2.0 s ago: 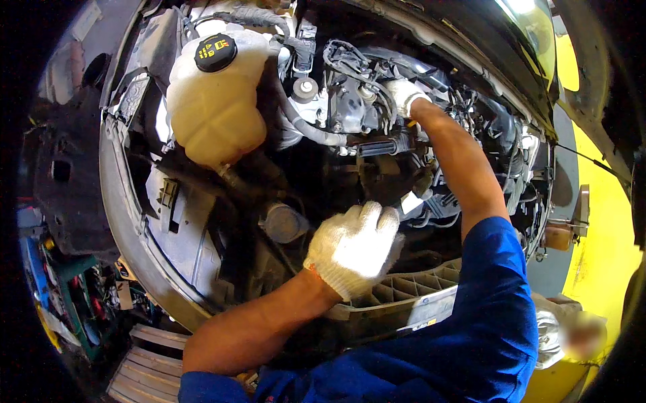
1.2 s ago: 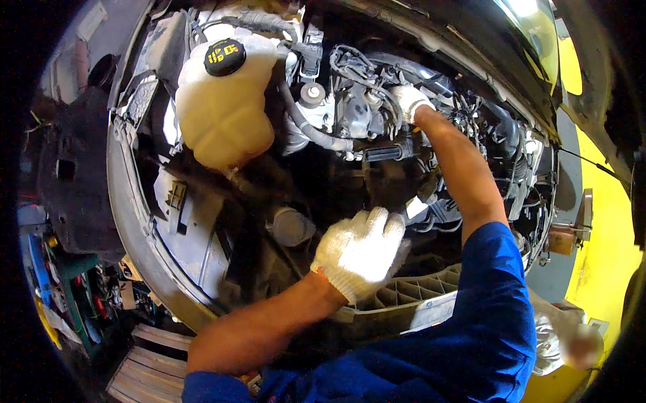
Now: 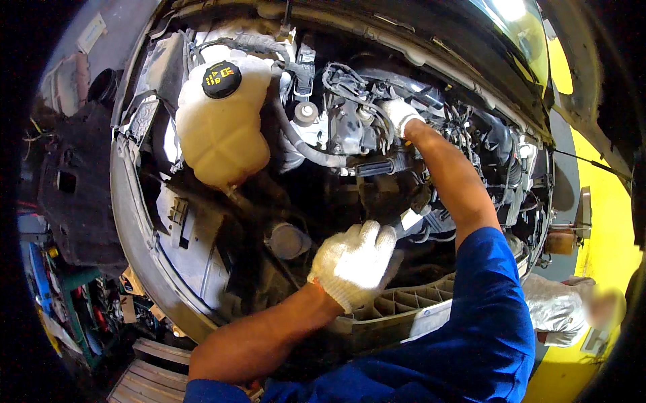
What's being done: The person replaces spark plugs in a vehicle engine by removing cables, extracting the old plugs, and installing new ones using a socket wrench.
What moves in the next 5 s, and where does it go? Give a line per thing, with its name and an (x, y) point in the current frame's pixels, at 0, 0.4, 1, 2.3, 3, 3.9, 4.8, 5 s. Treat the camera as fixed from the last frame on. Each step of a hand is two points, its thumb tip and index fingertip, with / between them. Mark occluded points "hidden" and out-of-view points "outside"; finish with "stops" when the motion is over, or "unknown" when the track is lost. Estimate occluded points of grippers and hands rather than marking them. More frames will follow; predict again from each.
left hand: (392, 257)/(388, 234) (392, 257)/(388, 235) (394, 256)/(389, 233) (404, 246)/(399, 222) (400, 239)/(385, 226) (395, 247)/(387, 230) (391, 244)/(384, 226) (393, 244)/(386, 225)

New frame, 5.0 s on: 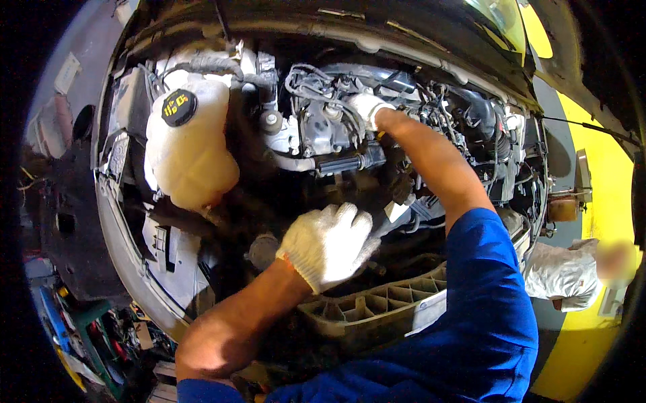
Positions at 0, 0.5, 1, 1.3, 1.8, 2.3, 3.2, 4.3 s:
long metal spark plug socket: hidden hidden hidden hidden (356, 97) (389, 108) hidden hidden
left hand: (371, 241)/(361, 222) (372, 241)/(361, 222) (372, 241)/(361, 222) (368, 242)/(359, 222) (368, 242)/(357, 221) (367, 243)/(356, 221) (372, 242)/(358, 223) (341, 242)/(333, 233)
right hand: (348, 116)/(348, 113) (351, 118)/(352, 113) (349, 117)/(350, 112) (348, 117)/(350, 111) (358, 98)/(360, 88) (399, 97)/(403, 90) (379, 108)/(381, 106) (378, 108)/(384, 105)

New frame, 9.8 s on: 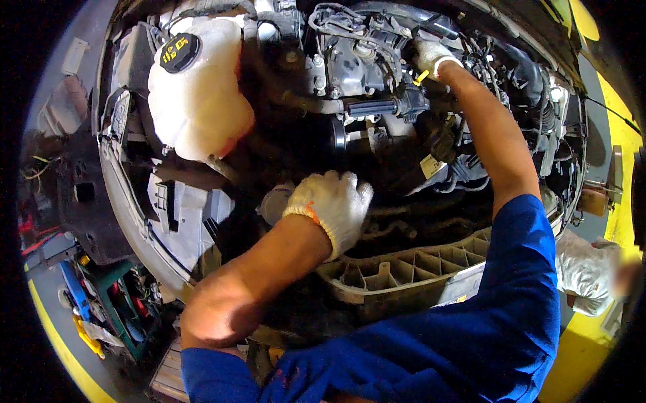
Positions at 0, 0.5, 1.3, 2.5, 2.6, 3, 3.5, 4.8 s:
long metal spark plug socket: hidden (404, 53) (450, 45) hidden hidden hidden hidden hidden
left hand: (351, 217)/(351, 195) (364, 220)/(351, 193) (360, 220)/(352, 192) stops
right hand: (417, 58)/(419, 54) (417, 63)/(416, 58) (471, 34)/(476, 32) (458, 64)/(453, 59) (457, 63)/(455, 61) (454, 57)/(453, 57) stops

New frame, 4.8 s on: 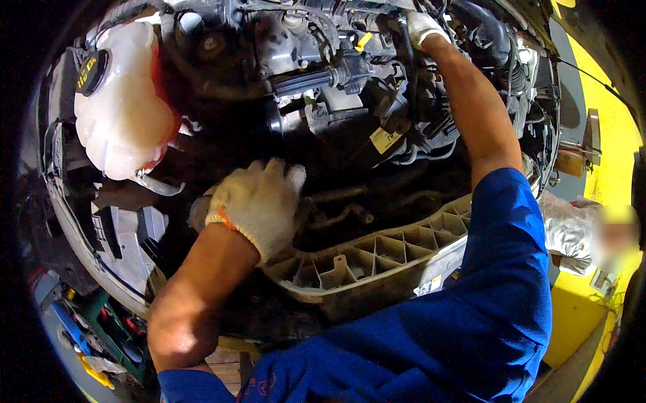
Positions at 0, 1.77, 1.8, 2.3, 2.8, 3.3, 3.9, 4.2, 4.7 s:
left hand: (302, 209)/(289, 177) (300, 202)/(289, 180) (301, 202)/(289, 180) (290, 196)/(289, 181) (289, 197)/(287, 181) (297, 202)/(288, 181) (301, 209)/(288, 180) (301, 208)/(291, 175) (294, 200)/(288, 170)
right hand: (413, 23)/(409, 19) (416, 17)/(421, 19) (415, 16)/(421, 19) (417, 18)/(421, 22) (413, 15)/(415, 20) (411, 24)/(415, 21) (410, 25)/(412, 22) (406, 27)/(406, 23) (398, 24)/(395, 21)

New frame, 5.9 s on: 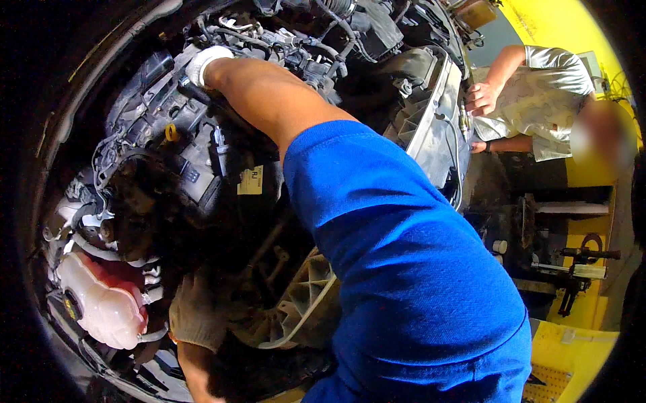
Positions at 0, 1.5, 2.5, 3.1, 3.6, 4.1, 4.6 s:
long metal spark plug socket: hidden hidden hidden hidden hidden (202, 47) (235, 36)
right hand: (194, 77)/(192, 72) (193, 71)/(191, 69) (198, 76)/(204, 71) (195, 77)/(201, 72) (183, 77)/(188, 72) (211, 45)/(210, 37) (246, 4)/outside

